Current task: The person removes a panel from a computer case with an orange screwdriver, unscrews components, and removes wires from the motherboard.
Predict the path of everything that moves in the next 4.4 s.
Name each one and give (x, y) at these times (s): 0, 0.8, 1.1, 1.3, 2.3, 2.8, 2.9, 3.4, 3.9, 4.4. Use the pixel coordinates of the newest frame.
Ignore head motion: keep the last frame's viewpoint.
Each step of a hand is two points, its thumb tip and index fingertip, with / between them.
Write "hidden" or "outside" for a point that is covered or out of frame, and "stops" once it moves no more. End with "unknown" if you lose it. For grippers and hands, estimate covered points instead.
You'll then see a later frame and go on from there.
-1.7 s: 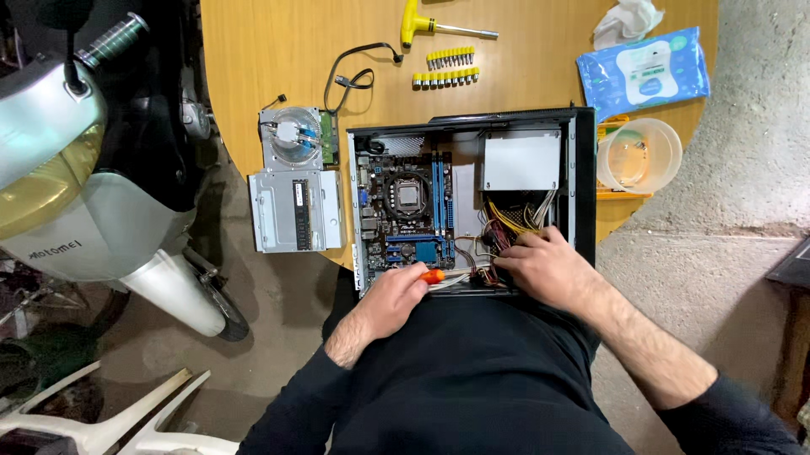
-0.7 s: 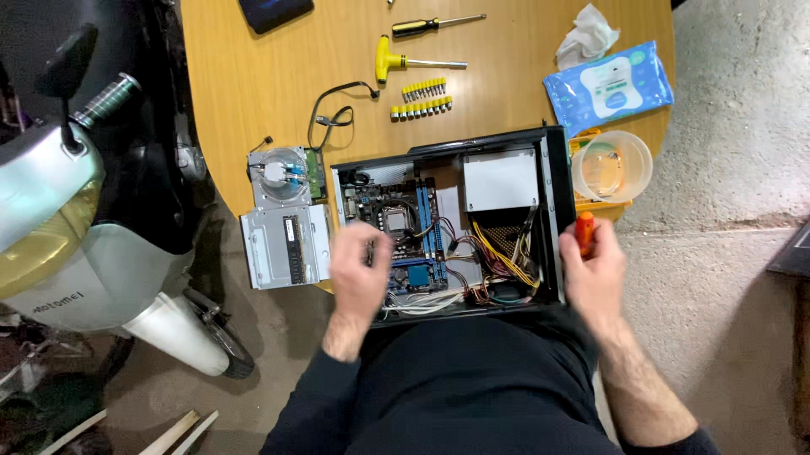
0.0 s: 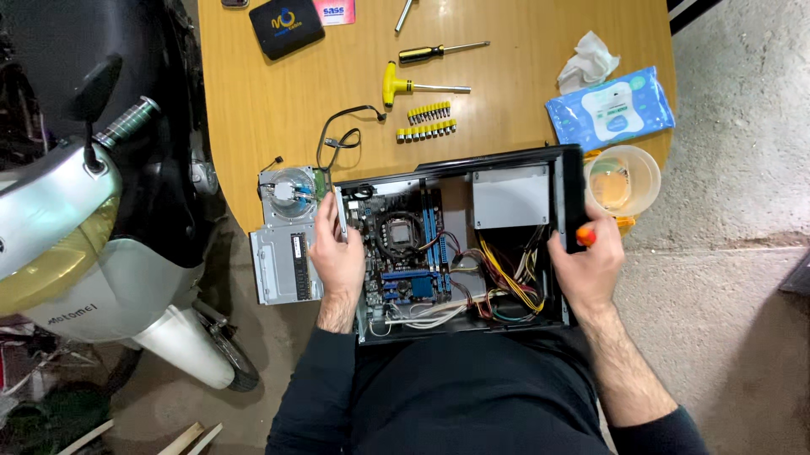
black computer case: (458, 244) (489, 239) (483, 259) (486, 275) (486, 285) stops
orange screwdriver: (586, 235) (716, 211) (729, 254) (732, 289) (781, 417) (523, 345) (502, 333) (493, 327) (519, 352) (552, 382)
black plastic trim strip: hidden (529, 208) (523, 242) (525, 269) (497, 282) (497, 282) (497, 282) (499, 289) (504, 278) (430, 364)
black plastic trim strip: hidden (634, 208) (627, 248) (630, 273) (623, 305) stops
left hand: (346, 231)/(327, 194) (343, 262)/(326, 281) (293, 309)/(290, 231) (295, 305)/(309, 225) (492, 356)/(460, 303) (514, 363)/(525, 256) (515, 352)/(527, 256) (500, 328)/(530, 260) (506, 332)/(527, 242) (453, 406)/(432, 356)
right hand: (559, 234)/(583, 238) (711, 237)/(688, 219) (674, 259)/(702, 251) (673, 290)/(704, 283) outside/(763, 390) (519, 355)/(498, 337) (502, 341)/(502, 365) (498, 330)/(495, 353) (497, 364)/(482, 370) (522, 386)/(521, 389)

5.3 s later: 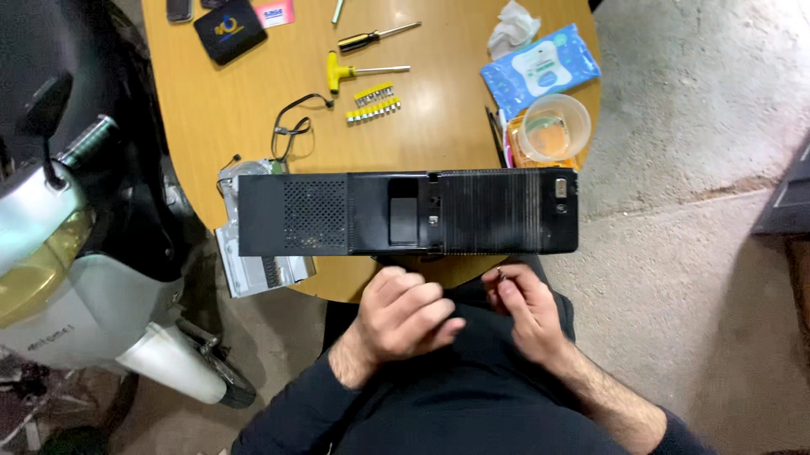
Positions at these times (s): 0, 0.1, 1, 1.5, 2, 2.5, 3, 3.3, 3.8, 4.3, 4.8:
orange screwdriver: (500, 278) (513, 269) hidden hidden (524, 300) (444, 302) (446, 317) (444, 335) (561, 214) (453, 215) (430, 227)
black plastic trim strip: (533, 211) (533, 211) (536, 229) (539, 223) (472, 282) (382, 291) hidden hidden hidden hidden hidden
left hand: (462, 324)/(455, 307) (500, 301)/(494, 280) (535, 265)/(544, 161) (543, 264)/(544, 162) (490, 343)/(462, 229) (403, 315)/(376, 268) (405, 293)/(385, 254) (386, 285)/(394, 270) (456, 264)/(410, 211) (456, 253)/(412, 160) (452, 237)/(413, 161)
right hand: (506, 282)/(485, 280) (521, 277)/(500, 271) (528, 279)/(510, 284) (529, 273)/(512, 291) (526, 302)/(500, 304) (429, 317)/(430, 296) (442, 327)/(437, 317) (464, 340)/(442, 326) (543, 228)/(604, 194) (442, 229)/(445, 200) (435, 231)/(419, 211)

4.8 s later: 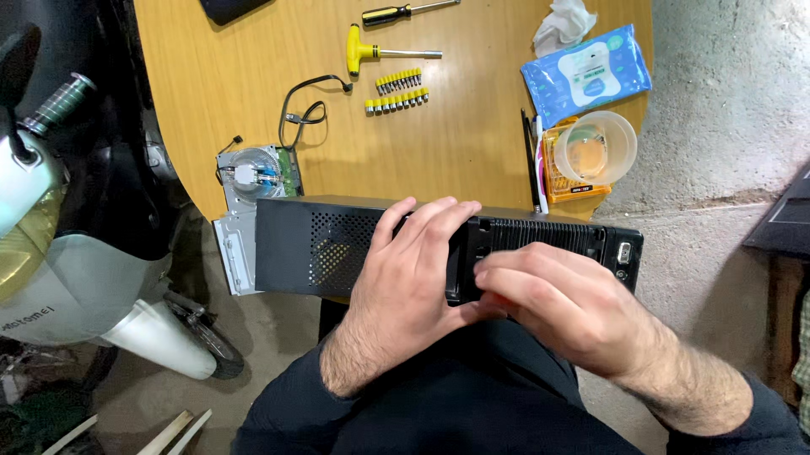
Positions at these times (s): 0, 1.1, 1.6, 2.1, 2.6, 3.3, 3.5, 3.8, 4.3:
orange screwdriver: (494, 298) (496, 283) (495, 285) (494, 289) (513, 291) (501, 264) (494, 271) (501, 261) (491, 272)
left hand: (508, 300)/(473, 208) (468, 350)/(457, 345) (496, 295)/(486, 260) (494, 293)/(484, 265) (488, 299)/(480, 262) (495, 297)/(479, 252) (491, 291)/(478, 252) (493, 292)/(475, 241) (493, 293)/(470, 241)
right hand: (497, 303)/(482, 278) (498, 311)/(509, 286) (499, 314)/(508, 289) (507, 296)/(510, 288) (477, 310)/(496, 282) (498, 279)/(497, 241) (486, 315)/(503, 275) (503, 280)/(478, 283) (504, 272)/(478, 247)

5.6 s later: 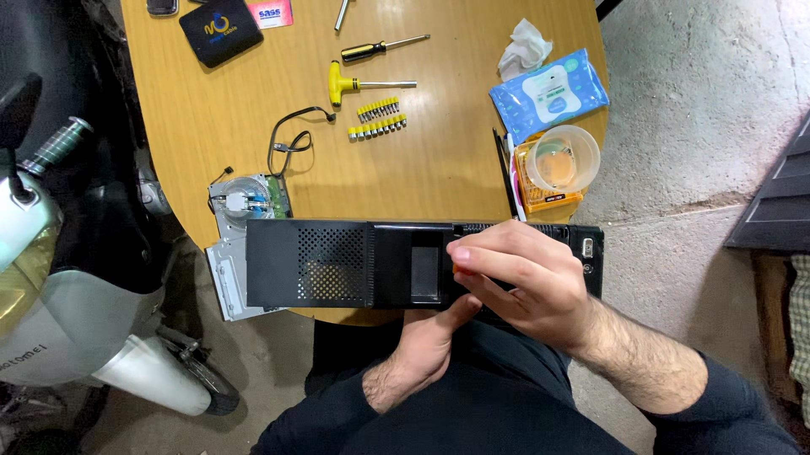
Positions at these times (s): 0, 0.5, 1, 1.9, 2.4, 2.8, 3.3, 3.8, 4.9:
orange screwdriver: (463, 269) hidden hidden (473, 272) (473, 279) (478, 269) (480, 269) hidden (477, 267)
left hand: (476, 300)/(452, 248) (476, 295)/(455, 252) (473, 296)/(457, 251) (472, 295)/(453, 252) (480, 298)/(463, 262) (477, 293)/(463, 249) (475, 293)/(459, 260) (475, 294)/(456, 250) (474, 295)/(465, 260)
right hand: (460, 271)/(457, 254) (462, 282)/(456, 269) (456, 311)/(443, 280) (487, 268)/(458, 262) (451, 292)/(451, 269) (458, 281)/(458, 237) (464, 278)/(459, 263) (457, 278)/(453, 266) (477, 267)/(469, 246)

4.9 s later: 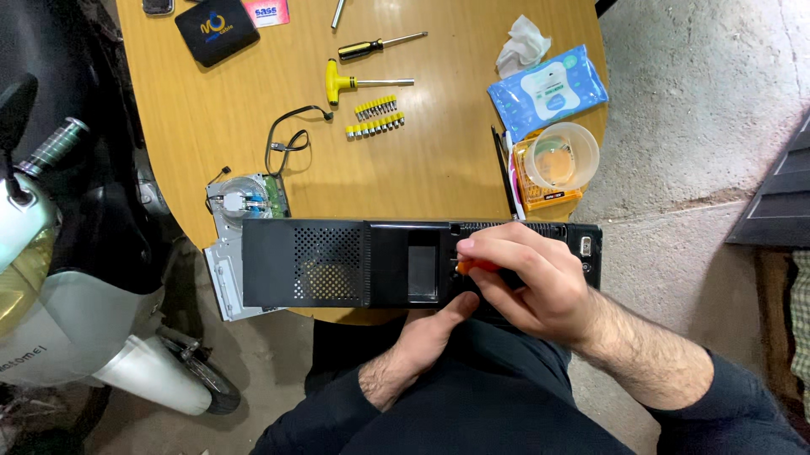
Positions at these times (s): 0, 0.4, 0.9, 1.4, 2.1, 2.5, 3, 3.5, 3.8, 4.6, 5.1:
black computer case: (421, 264) (421, 264) (416, 261) (416, 261) (416, 261) (416, 261) (424, 260) (431, 260) (446, 263) (406, 275) (403, 281)
orange screwdriver: (473, 267) (504, 258) (532, 254) (508, 273) (554, 346) (646, 234) (582, 160) (752, 223) (690, 270) (622, 260) (599, 264)
small metal screw: hidden (453, 277) (471, 307) (444, 324) hidden hidden hidden hidden hidden hidden hidden
left hand: (472, 294)/(463, 259) (468, 296)/(461, 270) (399, 368)/(434, 361) (437, 324)/(445, 311) (506, 306)/(499, 265) (592, 270)/(579, 195) (573, 269)/(562, 198) (540, 304)/(521, 220) (539, 336)/(516, 280) (476, 316)/(470, 269) (486, 323)/(470, 276)
right hand: (474, 267)/(466, 246) (517, 256)/(513, 233) (570, 229)/(567, 197) (536, 255)/(530, 222) (545, 332)/(520, 302) (603, 212)/(609, 210) (572, 162)/(579, 158) (772, 215)/(715, 219) (729, 279)/(652, 258) (613, 273)/(589, 252) (573, 270)/(576, 257)

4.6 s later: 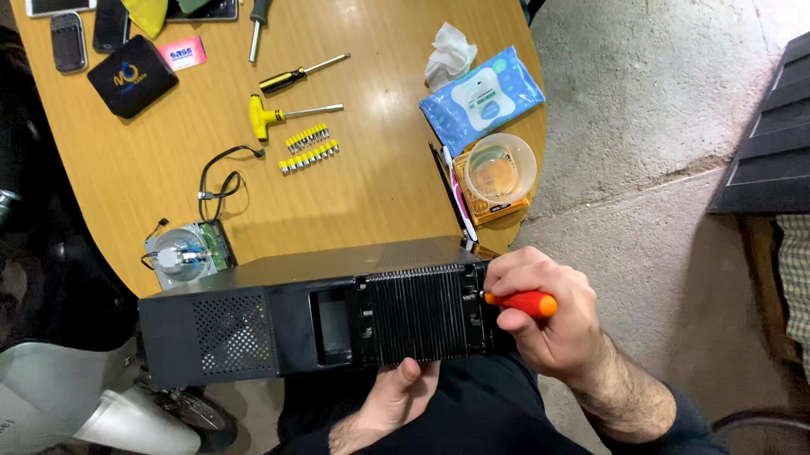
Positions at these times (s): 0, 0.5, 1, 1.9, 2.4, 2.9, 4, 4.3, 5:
orange screwdriver: (523, 302) (507, 304) (499, 300) (484, 292) (491, 301) (474, 291) hidden hidden hidden
left hand: (411, 356)/(412, 299) (427, 358)/(415, 304) (426, 353)/(417, 307) stops
right hand: (507, 323)/(495, 291) (478, 314)/(487, 295) (469, 304)/(461, 276) (480, 302)/(490, 291) (475, 308)/(476, 294) (469, 328)/(485, 294) (464, 327)/(475, 307) (456, 347)/(475, 322) (502, 295)/(480, 294)

